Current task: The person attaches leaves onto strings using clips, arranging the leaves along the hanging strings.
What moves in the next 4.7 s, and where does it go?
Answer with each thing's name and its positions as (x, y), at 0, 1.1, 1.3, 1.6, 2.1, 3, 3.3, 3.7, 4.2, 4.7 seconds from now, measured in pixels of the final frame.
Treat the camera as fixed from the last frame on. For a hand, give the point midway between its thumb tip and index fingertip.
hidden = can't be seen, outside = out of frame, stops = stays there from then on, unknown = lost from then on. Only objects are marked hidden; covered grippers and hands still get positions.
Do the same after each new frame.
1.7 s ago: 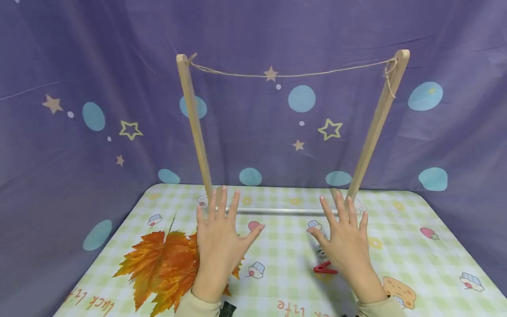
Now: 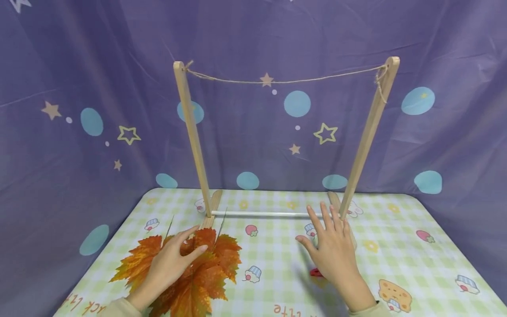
orange maple leaf: (192, 284) (191, 278) (191, 279) (191, 278) (193, 279) (192, 278) (189, 280) (184, 279) (174, 271) (173, 244)
left hand: (198, 235) (190, 243) (189, 243) (189, 241) (192, 242) (199, 238) (201, 237) (201, 231) (202, 218) (208, 192)

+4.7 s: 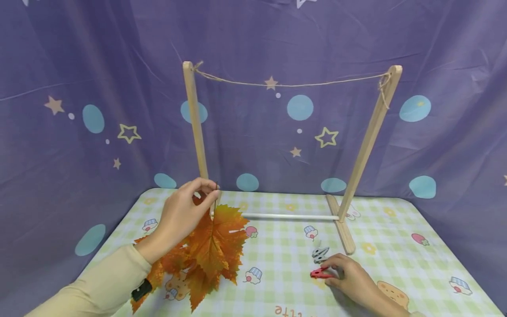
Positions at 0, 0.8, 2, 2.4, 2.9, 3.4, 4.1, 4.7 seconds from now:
orange maple leaf: (214, 236) (230, 205) (242, 159) (242, 157) (243, 156) (242, 154) (242, 148) (234, 147)
red clothespin: (320, 274) (320, 273) (320, 272) (321, 261) (312, 235) (300, 211) (286, 179) (266, 155)
left hand: (212, 192) (224, 165) (230, 121) (233, 116) (235, 110) (234, 109) (232, 101) (225, 101)
right hand: (316, 277) (316, 276) (315, 273) (317, 262) (308, 236) (296, 211) (281, 179) (263, 156)

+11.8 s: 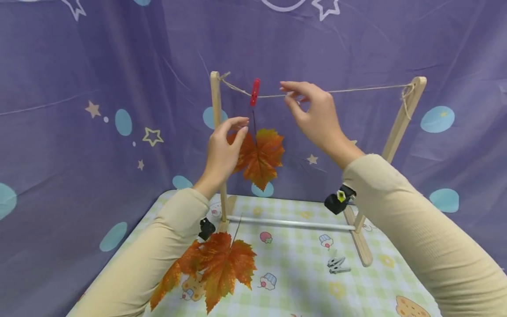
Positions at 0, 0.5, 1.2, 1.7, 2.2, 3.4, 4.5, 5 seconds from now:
left hand: (242, 123) (236, 146) (233, 180) (232, 199) (234, 211) (234, 219) (235, 223) (234, 224)
right hand: (278, 90) (301, 138) (313, 179) (314, 201) (324, 216) (335, 256) (333, 264) (332, 267)

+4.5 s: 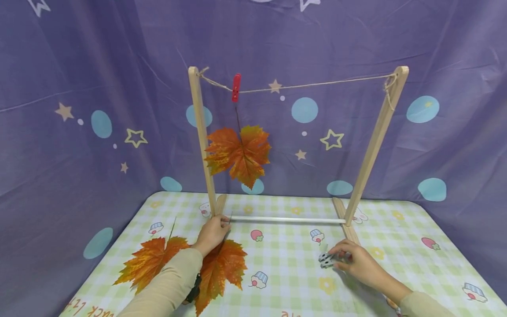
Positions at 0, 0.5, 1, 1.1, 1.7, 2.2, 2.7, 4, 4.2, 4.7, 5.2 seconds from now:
orange maple leaf: (221, 263) (221, 263) (218, 265) (218, 265) (216, 264) (219, 264) (232, 259) (266, 195) (274, 182) (278, 165) (281, 161)
left hand: (224, 223) (224, 224) (224, 225) (224, 225) (225, 223) (232, 221) (243, 215) (272, 153) (279, 140) (282, 120) (281, 118)

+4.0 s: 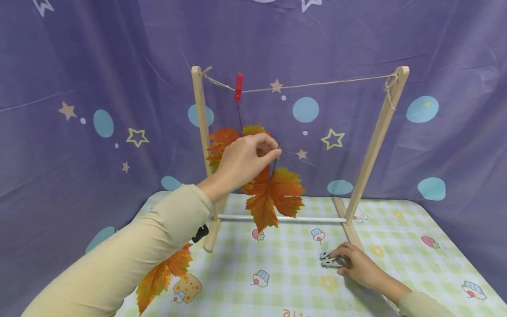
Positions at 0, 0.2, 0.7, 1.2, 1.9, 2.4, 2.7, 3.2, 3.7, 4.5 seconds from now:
orange maple leaf: (271, 192) (279, 180) (282, 163) (283, 160) (283, 155) (282, 154) (280, 154) stops
gray clothespin: (332, 263) (332, 263) (332, 263) (332, 258) (326, 249) (325, 222) (325, 214) (325, 188) (319, 165) (306, 124)
left hand: (274, 152) (281, 139) (284, 119) (283, 118) (279, 112) (280, 111) (279, 110) (280, 112) (279, 115) (276, 114)
right hand: (326, 266) (326, 265) (326, 264) (326, 262) (321, 247) (319, 222) (321, 211) (324, 186) (318, 158) (301, 118)

